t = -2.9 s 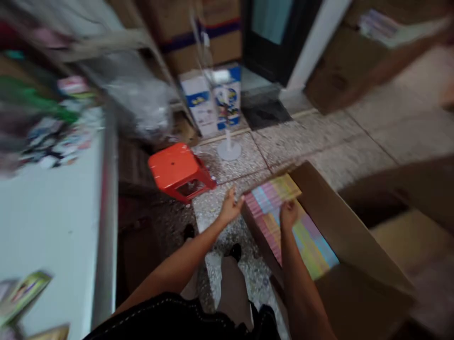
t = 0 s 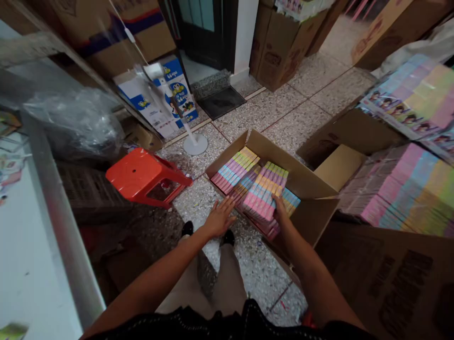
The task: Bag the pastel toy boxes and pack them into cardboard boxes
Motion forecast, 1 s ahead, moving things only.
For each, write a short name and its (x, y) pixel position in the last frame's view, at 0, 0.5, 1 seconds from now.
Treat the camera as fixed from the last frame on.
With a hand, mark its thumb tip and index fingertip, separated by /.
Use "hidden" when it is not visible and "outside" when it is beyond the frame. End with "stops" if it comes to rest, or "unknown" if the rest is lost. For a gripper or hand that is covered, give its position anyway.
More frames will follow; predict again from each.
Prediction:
bagged bundle of pastel toy boxes: (265, 191) (256, 186) (250, 183)
left hand: (235, 216)/(237, 202) (234, 222)/(235, 202) (226, 162)/(218, 148)

